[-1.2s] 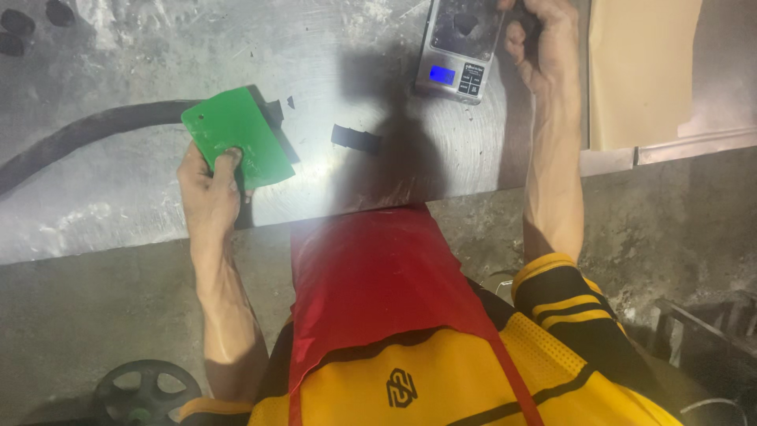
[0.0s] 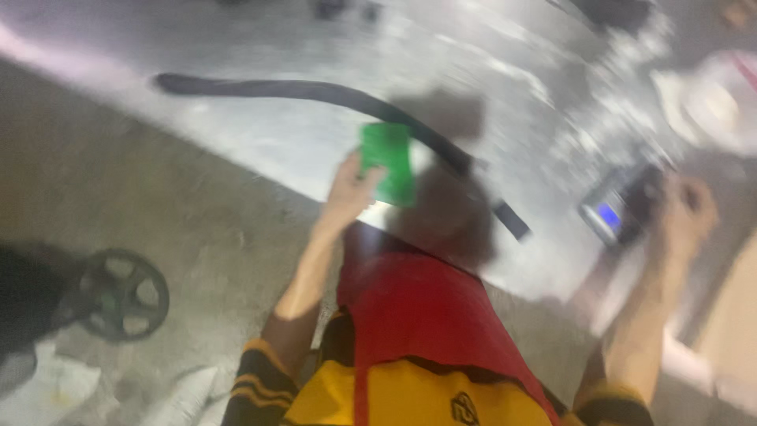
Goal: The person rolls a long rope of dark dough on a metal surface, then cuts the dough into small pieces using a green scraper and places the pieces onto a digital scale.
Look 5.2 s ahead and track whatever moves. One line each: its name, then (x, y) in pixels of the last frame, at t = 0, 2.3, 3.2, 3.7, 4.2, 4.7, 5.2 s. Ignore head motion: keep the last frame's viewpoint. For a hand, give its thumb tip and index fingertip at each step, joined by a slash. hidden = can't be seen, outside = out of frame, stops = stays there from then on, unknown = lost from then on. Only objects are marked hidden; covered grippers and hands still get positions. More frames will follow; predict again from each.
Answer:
green plastic scraper: (387, 162) (299, 161) (348, 190) (342, 190) (334, 188) (337, 185) (346, 186)
small flat strip of dark dough: (511, 220) (511, 220) (511, 220) (428, 244) (416, 232) (416, 232) (427, 238)
lump of dark dough: (635, 189) hidden (477, 257) (444, 256) (539, 207) (547, 227) (547, 227)
left hand: (380, 166)/(383, 153) (291, 182)/(293, 166) (336, 203)/(341, 196) (329, 203)/(335, 196) (323, 201)/(327, 195) (324, 198)/(328, 193) (332, 198)/(336, 194)
right hand: (669, 175)/(665, 176) (483, 110)/(488, 106) (458, 259)/(468, 246) (427, 245)/(439, 231) (545, 203)/(560, 196) (570, 232)/(576, 228) (399, 249)/(425, 218)

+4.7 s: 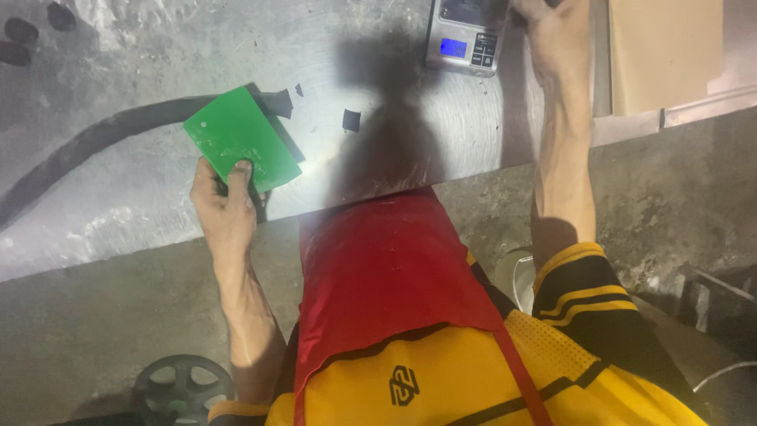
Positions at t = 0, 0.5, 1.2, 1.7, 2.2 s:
green plastic scraper: (242, 138) (252, 134) (245, 140) (248, 137) (260, 127)
small flat strip of dark dough: (351, 120) (363, 123) (375, 121) (387, 117) (398, 113)
left hand: (241, 161)/(242, 154) (249, 155)/(250, 148) (243, 161)/(243, 155) (247, 160)/(248, 155) (256, 154)/(257, 141)
right hand: outside (359, 156)/(358, 107) (368, 137)/(371, 119) (423, 81)/(428, 59) (446, 0)/outside

